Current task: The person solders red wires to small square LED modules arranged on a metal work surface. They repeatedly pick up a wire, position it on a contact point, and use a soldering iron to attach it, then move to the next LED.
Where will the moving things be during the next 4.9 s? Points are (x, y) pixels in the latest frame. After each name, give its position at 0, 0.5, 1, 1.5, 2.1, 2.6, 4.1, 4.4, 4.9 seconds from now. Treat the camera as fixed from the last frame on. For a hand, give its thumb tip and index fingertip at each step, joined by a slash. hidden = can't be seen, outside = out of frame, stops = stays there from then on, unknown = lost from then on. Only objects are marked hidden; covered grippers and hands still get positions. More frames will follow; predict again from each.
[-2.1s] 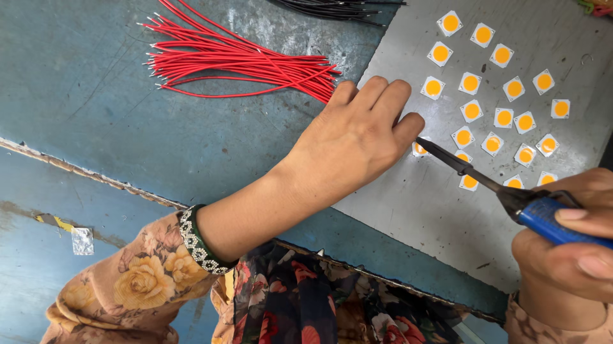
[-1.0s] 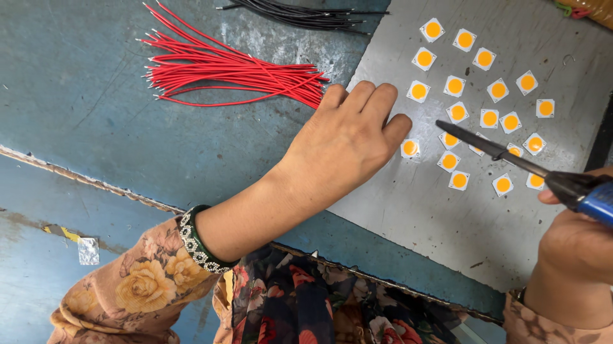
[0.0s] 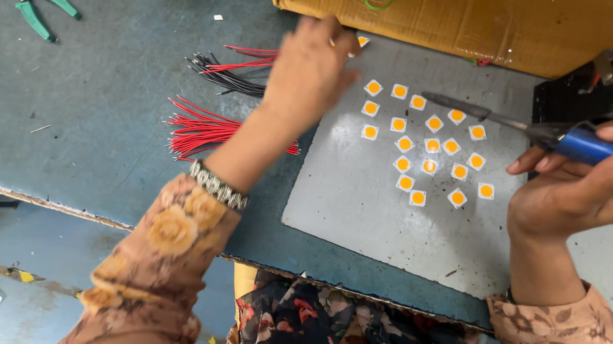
blue-handled soldering iron: (546, 135) (558, 119) (542, 120) (537, 177) (480, 204) (482, 212) (429, 223) (411, 227) (413, 225)
square white and yellow LED module: (370, 132) (371, 158) (363, 195) stops
short red wire: (254, 51) (290, 59) stops
short red wire: hidden hidden hidden hidden (271, 204) (257, 194) (264, 204) stops
left hand: (355, 80)/(353, 55) (369, 160)/(378, 142) (282, 146)/(277, 128) (286, 148)/(278, 144) (340, 213)/(333, 206) (331, 194)/(326, 187) (334, 204)/(328, 198) stops
right hand: outside/(552, 180) outside/(549, 172) (586, 162)/(541, 174) (584, 190)/(549, 194) (553, 214)/(523, 204) (552, 230)/(526, 220) (483, 255)/(466, 216) (443, 258)/(443, 229) (442, 256)/(444, 226)

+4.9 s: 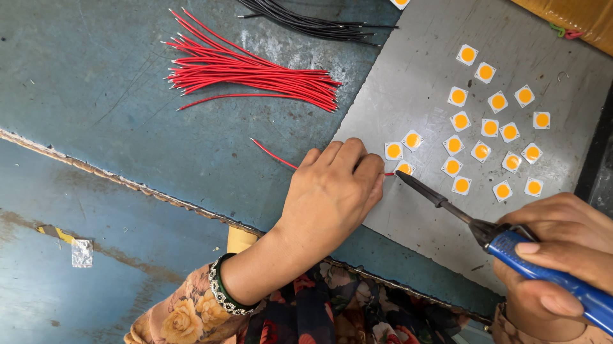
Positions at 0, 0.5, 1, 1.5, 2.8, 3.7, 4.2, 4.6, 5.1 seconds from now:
blue-handled soldering iron: (488, 234) (473, 242) (486, 238) (470, 229) outside (590, 173) (578, 196) (578, 194) (569, 216)
square white and yellow LED module: (404, 170) (404, 170) (404, 170) (404, 170) (452, 27) (442, 24) stops
short red wire: (294, 167) (297, 165) (295, 164) (296, 162) outside (329, 5) stops
short red wire: hidden hidden hidden hidden hidden hidden (365, 140) (269, 149) (248, 180)
left hand: (381, 180)/(371, 172) (380, 177)/(370, 170) (380, 178)/(368, 169) (379, 175)/(369, 167) (432, 15)/outside (306, 91)/(298, 83) (360, 149)/(365, 139) (360, 150)/(380, 144) (353, 174)/(353, 163)
right hand: (530, 287)/(528, 244) (486, 280)/(492, 252) (515, 282)/(526, 248) (502, 273)/(498, 240) outside/(607, 222) outside/(579, 211) outside/(610, 210) outside/(601, 217) outside/(602, 225)

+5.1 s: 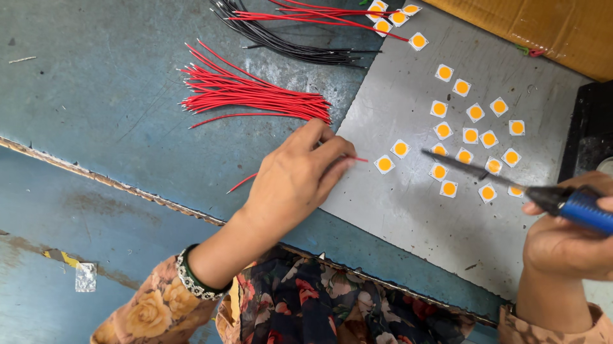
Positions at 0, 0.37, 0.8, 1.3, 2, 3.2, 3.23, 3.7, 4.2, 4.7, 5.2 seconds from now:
blue-handled soldering iron: (548, 199) (479, 206) (462, 209) (461, 207) (458, 205) (459, 196) (459, 196) (448, 200) (563, 205) outside (602, 195)
square white and yellow LED module: (384, 164) (384, 164) (384, 164) (384, 164) (384, 164) (384, 164) (384, 164) (384, 164) (384, 164) (413, 209) (424, 33)
short red wire: (257, 175) (269, 177) (270, 175) (272, 176) (272, 175) (277, 172) (277, 172) (278, 171) (278, 172) (272, 200) (296, 41)
left hand: (352, 166)/(351, 156) (355, 167)/(361, 161) (351, 165)/(361, 161) (352, 163)/(361, 162) (350, 164)/(363, 161) (354, 166)/(361, 157) (354, 166)/(361, 157) (355, 165)/(363, 155) (355, 166)/(364, 156) (379, 185)/(385, 182) (409, 57)/(412, 20)
right hand: outside/(578, 205) (552, 236)/(530, 201) (517, 238)/(509, 200) (524, 244)/(510, 199) (521, 237)/(512, 194) (520, 218)/(512, 186) (519, 218)/(512, 186) (493, 216)/(486, 189) (594, 243)/(561, 211) outside/(596, 207) outside/(591, 216)

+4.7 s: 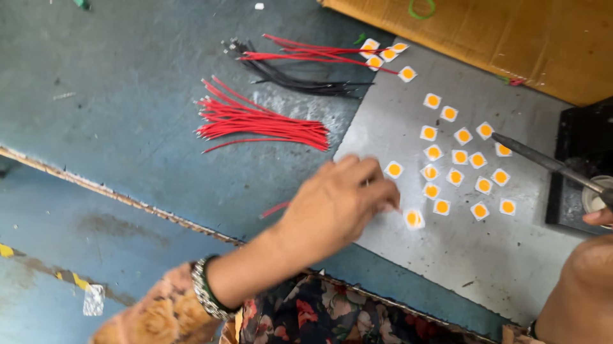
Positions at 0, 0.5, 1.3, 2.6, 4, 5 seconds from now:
blue-handled soldering iron: (603, 193) (591, 211) (559, 195) (467, 234) (463, 240) (458, 241)
square white and yellow LED module: (414, 219) (417, 69) (413, 77) stops
short red wire: (287, 204) (303, 74) (342, 73) stops
left hand: (381, 194)/(387, 191) (404, 88)/(404, 58) (316, 122)/(314, 113) (371, 209)/(366, 203) (370, 211)/(361, 209) (370, 211)/(361, 206)
right hand: outside/(587, 222) outside/(584, 232) (601, 221)/(561, 214) (523, 260)/(508, 228) (518, 269)/(499, 240) (506, 276)/(491, 243)

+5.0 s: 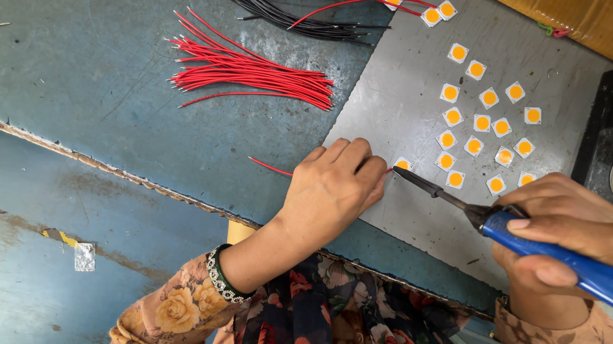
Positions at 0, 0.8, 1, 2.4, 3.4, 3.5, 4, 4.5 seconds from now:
blue-handled soldering iron: (482, 218) (481, 219) (475, 219) outside outside outside outside hidden
square white and yellow LED module: (402, 167) (402, 167) (402, 167) (438, 225) (462, 38) stops
square white and yellow LED module: (445, 161) (445, 161) (445, 161) (445, 161) (445, 161) (434, 184) (407, 206) (407, 206)
square white and yellow LED module: (446, 140) (446, 140) (446, 140) (446, 140) (439, 151) (436, 159) (423, 182) (423, 182)
square white and yellow LED module: (453, 117) (453, 117) (453, 117) (453, 117) (438, 132) (436, 134) (407, 171) (407, 171)
short red wire: (291, 176) (289, 176) (289, 176) (304, 189) (380, 50) stops
left hand: (380, 178)/(370, 173) (378, 179)/(368, 174) (377, 180)/(368, 175) (413, 222)/(407, 211) (456, 169)/(481, 149) (450, 186)/(468, 168) (346, 127)/(353, 100) (308, 98)/(304, 91)
right hand: (538, 264)/(520, 221) (546, 271)/(520, 221) (523, 272)/(508, 222) outside outside outside outside unknown

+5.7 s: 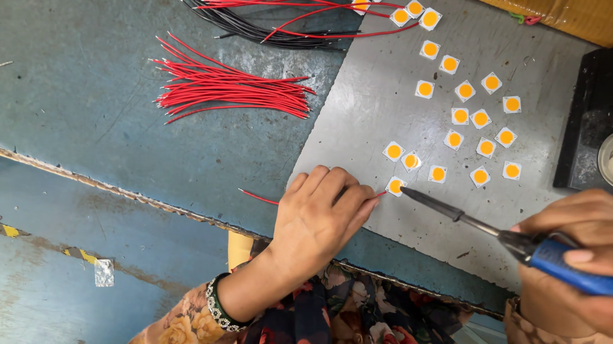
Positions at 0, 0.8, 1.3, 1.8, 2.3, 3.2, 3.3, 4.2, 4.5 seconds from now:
blue-handled soldering iron: (519, 245) (478, 244) (486, 246) (493, 243) (488, 243) (473, 242) (472, 242) (451, 233) (454, 234)
short red wire: (278, 204) (280, 205) (282, 208) (281, 205) (285, 207) (285, 208) (284, 208) (285, 209) (289, 207)
left hand: (373, 204)/(367, 195) (374, 205)/(366, 198) (374, 209)/(365, 204) (375, 203)/(369, 197) (377, 203)/(370, 197) (367, 196)/(362, 195) (363, 195)/(362, 194) (362, 193)/(360, 194) (363, 190)/(361, 191)
right hand: (519, 271)/(550, 247) (490, 278)/(508, 249) (486, 263)/(526, 245) (493, 263)/(526, 249) (490, 261)/(526, 249) (487, 272)/(498, 250) (491, 274)/(498, 251) (472, 267)/(476, 235) (490, 273)/(496, 236)

